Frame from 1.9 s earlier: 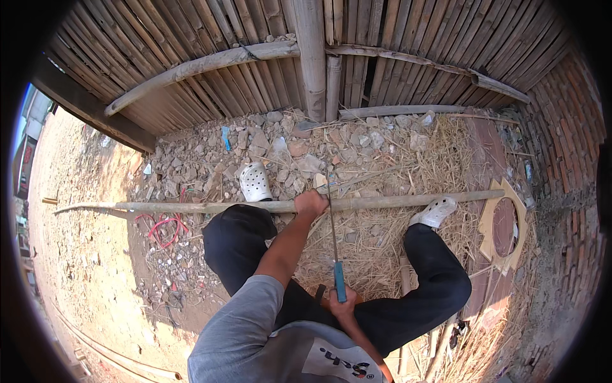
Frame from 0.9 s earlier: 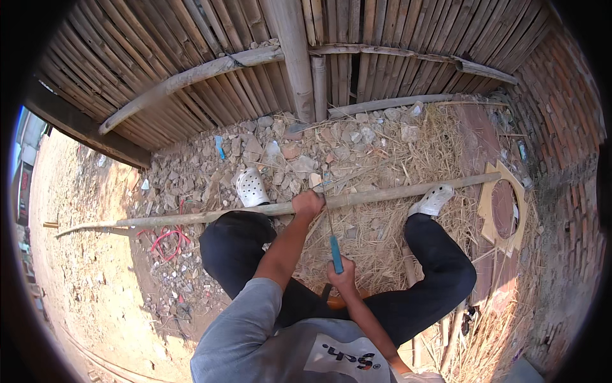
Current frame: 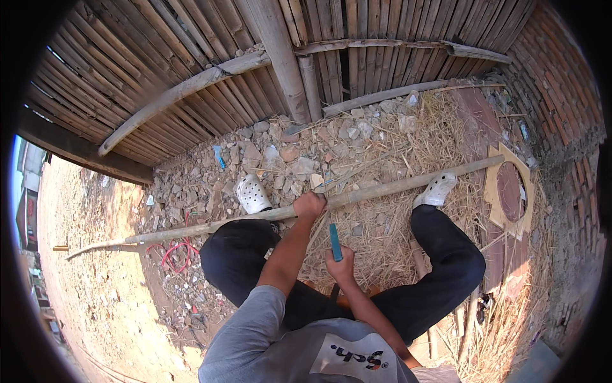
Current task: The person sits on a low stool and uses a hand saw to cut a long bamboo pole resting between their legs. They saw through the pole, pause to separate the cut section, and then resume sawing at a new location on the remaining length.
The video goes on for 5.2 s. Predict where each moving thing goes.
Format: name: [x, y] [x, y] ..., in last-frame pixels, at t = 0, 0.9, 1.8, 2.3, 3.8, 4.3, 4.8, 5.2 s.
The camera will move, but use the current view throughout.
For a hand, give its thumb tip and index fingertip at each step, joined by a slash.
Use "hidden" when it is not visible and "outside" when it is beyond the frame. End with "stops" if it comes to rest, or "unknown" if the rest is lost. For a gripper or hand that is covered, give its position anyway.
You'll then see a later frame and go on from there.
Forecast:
hand saw with teal handle: [331, 218] [333, 223] [332, 228] [326, 212] [332, 224] [328, 212] [329, 217] [335, 232]
right hand: [330, 257]/[334, 263] [334, 257]/[338, 264] [334, 270]/[339, 276] [328, 262]/[332, 266] [333, 257]/[337, 264] [333, 253]/[336, 259] [328, 260]/[333, 265] [340, 274]/[343, 280]

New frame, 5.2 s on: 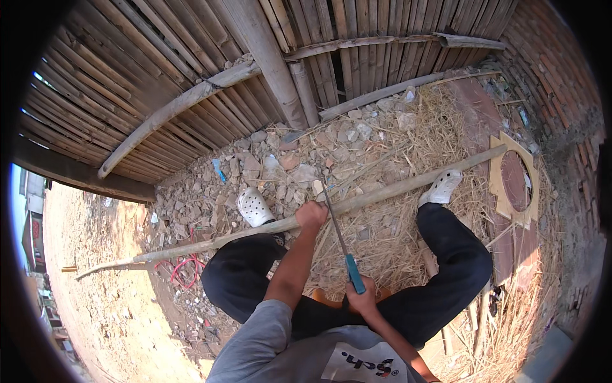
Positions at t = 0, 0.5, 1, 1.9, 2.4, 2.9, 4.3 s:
hand saw with teal handle: [341, 239] [342, 246] [340, 241] [348, 255] [348, 258] [348, 259] [351, 266]
right hand: [350, 281]/[352, 287] [346, 285]/[350, 288] [346, 282]/[351, 287] [356, 298]/[361, 302] [354, 301]/[360, 306] [353, 297]/[358, 301] [358, 312]/[359, 313]

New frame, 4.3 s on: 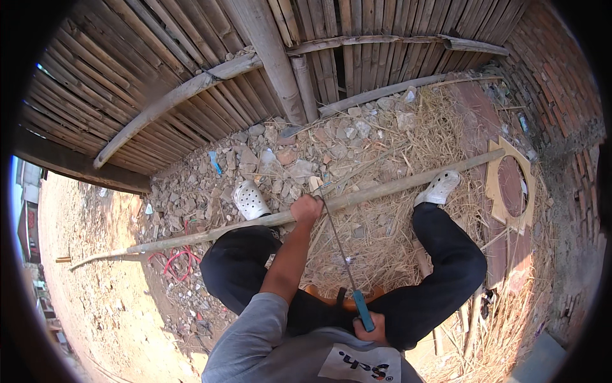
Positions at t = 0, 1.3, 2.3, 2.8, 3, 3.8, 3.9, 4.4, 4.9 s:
hand saw with teal handle: [346, 264] [331, 222] [333, 226] [335, 230] [343, 259] [339, 237] [349, 265] stops
right hand: [352, 311]/[353, 312] [333, 263]/[339, 270] [337, 271]/[341, 278] [337, 272]/[340, 279] [348, 307]/[351, 313] [346, 283]/[348, 288] [355, 315]/[356, 316] [347, 312]/[352, 317] [350, 308]/[354, 313]

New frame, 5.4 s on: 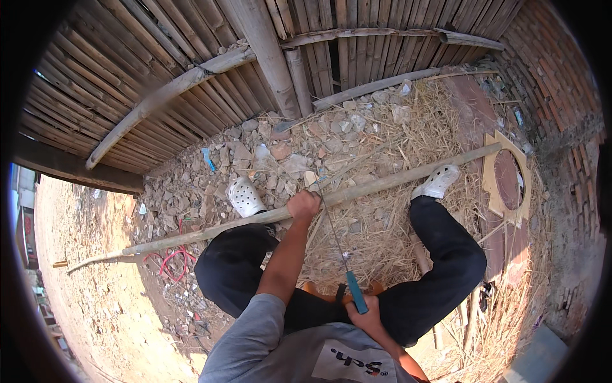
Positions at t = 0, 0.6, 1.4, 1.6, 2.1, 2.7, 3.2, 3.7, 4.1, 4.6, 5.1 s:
hand saw with teal handle: [341, 252] [329, 213] [343, 253] [325, 211] [327, 208] [341, 250] [344, 246] [344, 254] [337, 234] [338, 231] [340, 241]
right hand: [345, 293]/[352, 299] [331, 253]/[337, 260] [348, 296]/[353, 300] [333, 253]/[338, 259] [333, 250]/[339, 257] [346, 295]/[350, 298] [350, 289]/[355, 296] [349, 297]/[356, 304] [341, 277]/[346, 283] [342, 273]/[347, 281] [342, 279]/[346, 283]

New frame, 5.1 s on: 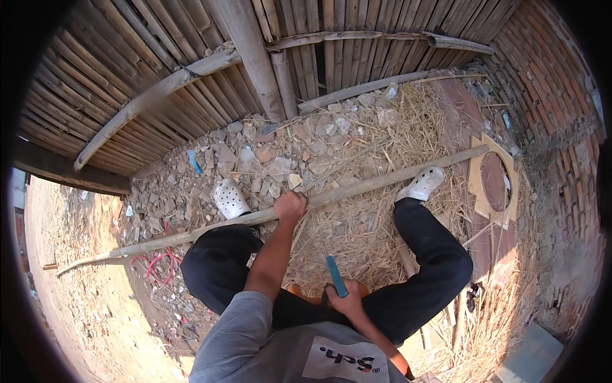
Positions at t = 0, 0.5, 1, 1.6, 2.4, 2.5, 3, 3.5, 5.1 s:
hand saw with teal handle: [325, 244] [327, 254] [331, 263] [327, 251] [330, 260] [329, 261] [328, 252] [324, 240] [327, 243]
right hand: [327, 282]/[331, 286] [331, 298]/[335, 301] [334, 306]/[337, 306] [329, 288]/[335, 294] [334, 302]/[338, 304] [334, 303]/[339, 305] [332, 291]/[332, 287] [328, 284]/[334, 291] [328, 281]/[335, 286]

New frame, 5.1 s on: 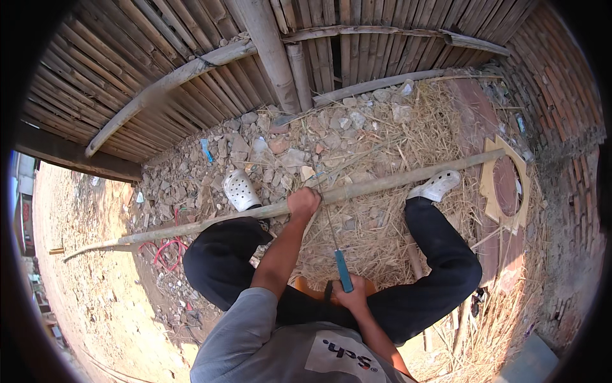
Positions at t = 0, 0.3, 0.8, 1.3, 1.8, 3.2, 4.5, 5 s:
hand saw with teal handle: [335, 237] [328, 216] [328, 209] [322, 193] [335, 237] [332, 218] [332, 201] [329, 198]
left hand: [316, 191]/[309, 197] [313, 188]/[307, 194] [318, 190]/[312, 198] [315, 191]/[309, 198] [316, 192]/[310, 198] [317, 191]/[311, 194] [302, 212]/[295, 203] [302, 210]/[298, 200]
right hand: [334, 275]/[340, 280] [330, 255]/[334, 259] [329, 241]/[334, 248] [322, 237]/[327, 244] [338, 278]/[342, 285] [334, 254]/[338, 260] [339, 227]/[341, 233] [328, 213]/[333, 216]

